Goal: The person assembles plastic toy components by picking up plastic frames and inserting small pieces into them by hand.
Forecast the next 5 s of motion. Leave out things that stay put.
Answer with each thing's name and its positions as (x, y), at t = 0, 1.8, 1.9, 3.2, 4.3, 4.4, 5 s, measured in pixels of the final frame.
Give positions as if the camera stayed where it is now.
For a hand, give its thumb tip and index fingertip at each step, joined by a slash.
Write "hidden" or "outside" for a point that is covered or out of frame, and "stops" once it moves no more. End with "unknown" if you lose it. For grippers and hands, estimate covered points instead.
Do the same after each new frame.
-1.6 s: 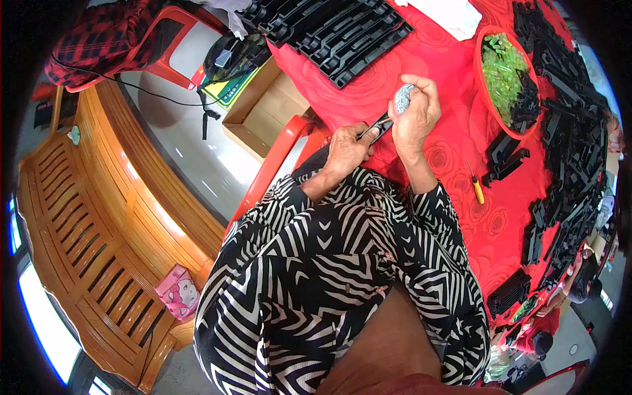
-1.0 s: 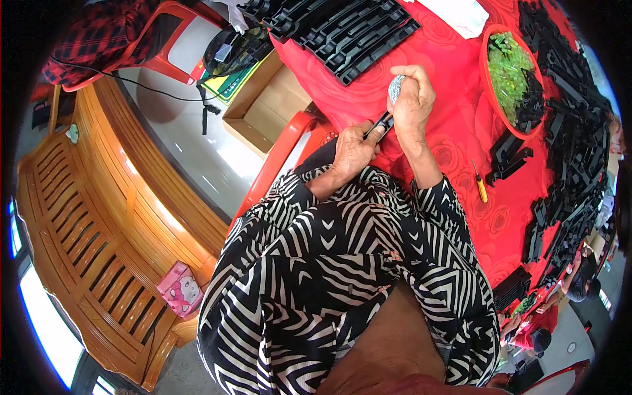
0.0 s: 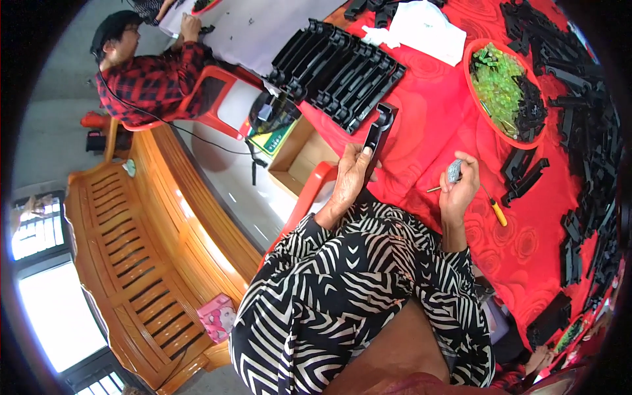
black plastic level frame: (525, 182) (525, 182) (525, 182) (530, 189) (433, 151) (440, 164) (424, 152)
awl with gray wrapped handle: (453, 173) (441, 178) (446, 180) (521, 207) (472, 171) (476, 165) (474, 170)
left hand: (370, 148)/(370, 152) (412, 148)/(397, 154) (411, 148)/(397, 154) (414, 148)/(400, 154) (422, 163)/(431, 161) (424, 179)/(434, 174) (410, 169)/(413, 164)
right hand: (467, 161)/(460, 154) (449, 162)/(446, 158) (455, 165)/(453, 160) (520, 197)/(528, 202) (463, 170)/(482, 156) (482, 162)/(489, 147) (475, 160)/(477, 154)

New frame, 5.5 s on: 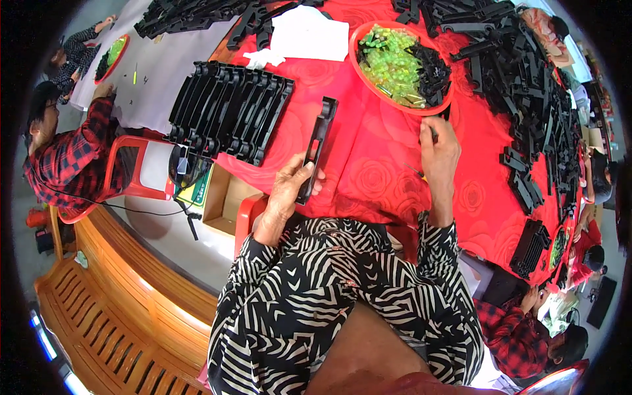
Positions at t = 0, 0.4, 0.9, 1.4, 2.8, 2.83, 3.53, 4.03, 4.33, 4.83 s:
black plastic level frame: (317, 148) (317, 151) (320, 146) (325, 148) (332, 161) (332, 160) (339, 159) stops
awl with gray wrapped handle: hidden hidden hidden (392, 89) (338, 143) (339, 142) (346, 147) (344, 149) (348, 147) (345, 152)
left hand: (310, 165)/(315, 156) (310, 161)/(317, 160) (312, 157)/(319, 161) (318, 167)/(321, 166) (328, 178)/(328, 167) (328, 179)/(329, 167) (335, 179)/(333, 168) stops
right hand: (425, 126)/(426, 122) (392, 72)/(385, 65) (395, 71)/(393, 63) (383, 93)/(386, 81) (335, 160)/(334, 149) (335, 161)/(333, 149) (343, 162)/(339, 153) (340, 166)/(338, 154) (341, 160)/(338, 151) (341, 168)/(339, 157)

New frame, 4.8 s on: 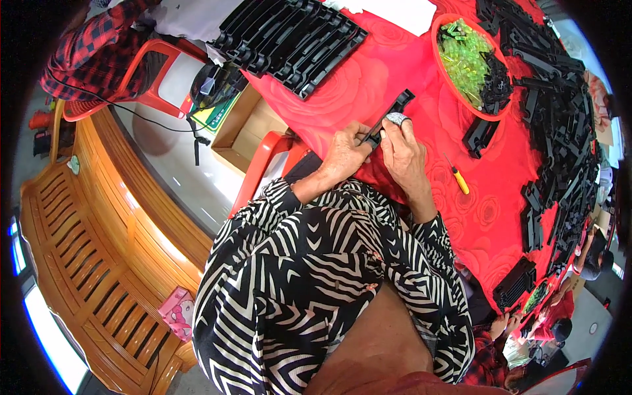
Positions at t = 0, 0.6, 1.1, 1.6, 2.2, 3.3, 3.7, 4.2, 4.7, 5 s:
black plastic level frame: (381, 125) (381, 125) (396, 134) (396, 148) (393, 156) (391, 161) (397, 158) (399, 158) (398, 157) (396, 153)
awl with gray wrapped handle: (394, 119) (394, 121) (443, 114) (418, 129) (416, 137) (414, 142) (426, 138) (428, 140) (444, 137) (439, 137)
green bubble vial: hidden hidden (387, 139) hidden hidden hidden (384, 159) (388, 159) (386, 149) (384, 150)
left hand: (369, 145)/(371, 133) (367, 143)/(367, 133) (375, 153)/(380, 140) (382, 154)/(380, 150) (378, 160)/(376, 156) (378, 161)/(374, 164) (375, 165)/(377, 155) (377, 161)/(371, 160) (371, 169)/(366, 144) (360, 158)/(360, 137)
right hand: (385, 133)/(387, 121) (381, 139)/(387, 124) (456, 116)/(446, 103) (428, 132)/(424, 122) (421, 147)/(422, 132) (410, 153)/(415, 139) (439, 144)/(432, 133) (447, 146)/(437, 133) (462, 161)/(455, 135) (448, 158)/(453, 135)

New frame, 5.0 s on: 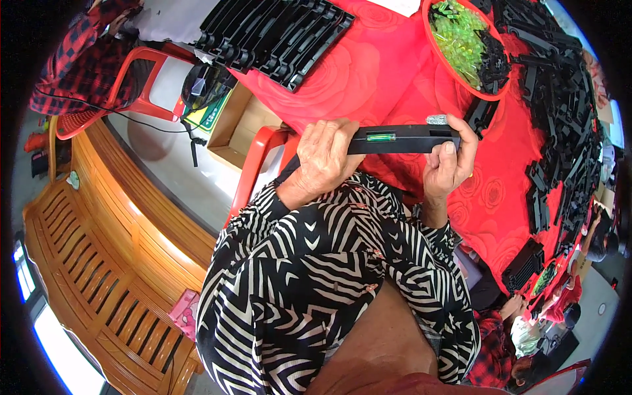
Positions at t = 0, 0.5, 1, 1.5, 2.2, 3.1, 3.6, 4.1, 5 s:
black plastic level frame: (393, 139) (393, 140) (385, 164) (382, 178) (401, 154) (368, 112) (369, 113) (381, 114) (382, 117)
awl with gray wrapped handle: (437, 120) (443, 124) (457, 168) (450, 198) (452, 139) hidden hidden (467, 100) (421, 115)
green bubble vial: (381, 137) (384, 140) (370, 153) (365, 160) (388, 143) hidden hidden (370, 121) (374, 120)
small black plastic clip: hidden hidden hidden hidden hidden hidden hidden (473, 89) (414, 111)
left hand: (357, 147)/(354, 125) (353, 139)/(349, 122) (359, 147)/(341, 124) (359, 154)/(349, 126) (374, 164)/(384, 133) (355, 137)/(353, 123) (358, 137)/(356, 125) (365, 137)/(364, 127) (369, 140)/(371, 126)
right hand: (449, 142)/(453, 117) (453, 151)/(454, 126) (438, 204)/(459, 170) (423, 233)/(438, 197) (452, 152)/(454, 137) (482, 81)/(489, 81) (480, 75)/(486, 77) (473, 96)/(469, 93) (425, 109)/(419, 104)

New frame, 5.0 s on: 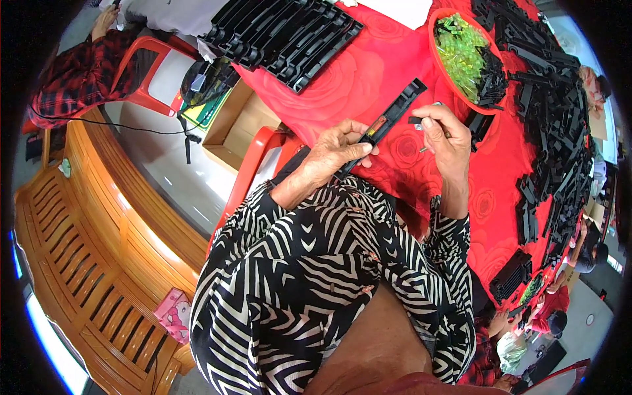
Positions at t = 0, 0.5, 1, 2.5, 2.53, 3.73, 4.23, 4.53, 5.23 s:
black plastic level frame: (383, 124) (400, 135) (394, 130) (362, 101) (362, 101) (361, 131) (365, 132) stops
awl with gray wrapped handle: (422, 124) (446, 120) (442, 124) (406, 143) (406, 144) (392, 122) hidden hidden hidden
green bubble vial: (375, 127) (388, 140) (384, 132) (357, 102) (357, 102) hidden hidden hidden hidden
small black plastic clip: (416, 120) (430, 127) (417, 130) (380, 142) (381, 143) (365, 128) (362, 135) stops
left hand: (369, 146)/(372, 133) (376, 164)/(384, 141) (375, 151)/(380, 134) (353, 132)/(346, 124) (349, 128)/(340, 120) (350, 147)/(349, 149) (353, 146)/(352, 153) stops
right hand: (426, 119)/(420, 114) (442, 131)/(438, 121) (429, 134)/(430, 122) (393, 138)/(397, 131) (393, 137)/(397, 131) (379, 122)/(381, 117) (371, 125)/(372, 119) (372, 126)/(374, 120) (374, 129)/(376, 121)

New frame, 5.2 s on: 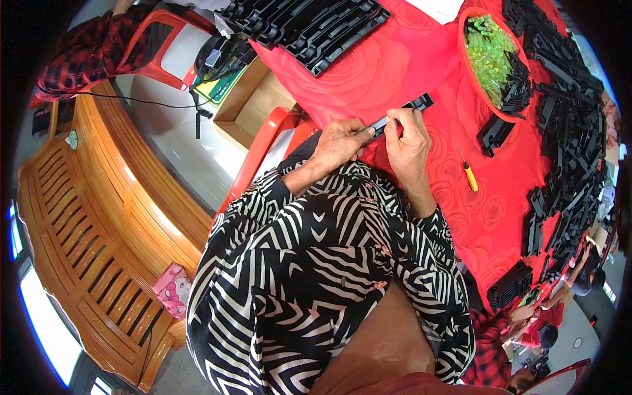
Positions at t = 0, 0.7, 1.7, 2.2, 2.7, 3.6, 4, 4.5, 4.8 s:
black plastic level frame: (387, 122) (400, 135) (401, 140) (403, 141) (408, 126) (405, 130) (405, 135) (393, 89) (386, 89)
awl with gray wrapped handle: hidden (431, 117) (439, 120) (441, 121) (448, 124) (453, 133) (434, 144) (426, 127) (418, 132)
small black plastic clip: (380, 125) (396, 137) (397, 140) (400, 141) (398, 129) (395, 133) (394, 135) hidden hidden
left hand: (372, 131)/(365, 144) (381, 144)/(375, 151) (383, 142)/(380, 144) (387, 144)/(385, 147) (383, 135)/(376, 135) (380, 137)/(371, 133) (378, 133)/(369, 127) (383, 107)/(380, 108) (391, 87)/(397, 91)
right hand: (393, 120)/(395, 112) (448, 102)/(433, 108) (448, 114)/(438, 126) (452, 117)/(441, 127) (422, 121)/(455, 110) (446, 134)/(458, 122) (438, 129)/(438, 128) (435, 124)/(437, 118) (428, 129)/(428, 123)

